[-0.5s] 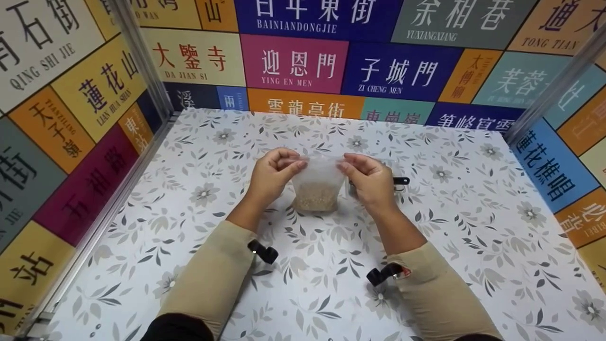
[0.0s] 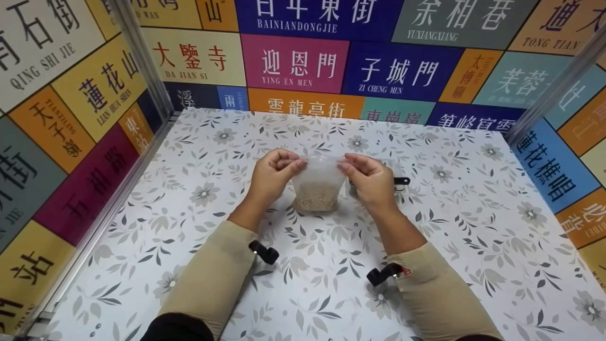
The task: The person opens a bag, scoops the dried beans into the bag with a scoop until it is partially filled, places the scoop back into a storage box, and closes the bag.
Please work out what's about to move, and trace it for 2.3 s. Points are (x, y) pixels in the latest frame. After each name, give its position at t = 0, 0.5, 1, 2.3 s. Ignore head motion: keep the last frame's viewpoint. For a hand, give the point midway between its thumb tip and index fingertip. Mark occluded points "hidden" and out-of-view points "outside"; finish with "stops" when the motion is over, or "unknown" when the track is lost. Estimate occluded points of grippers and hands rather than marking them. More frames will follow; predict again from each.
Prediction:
left hand: (307, 157) (308, 157) (316, 159) (323, 162)
right hand: (348, 156) (348, 158) (342, 159) (336, 162)

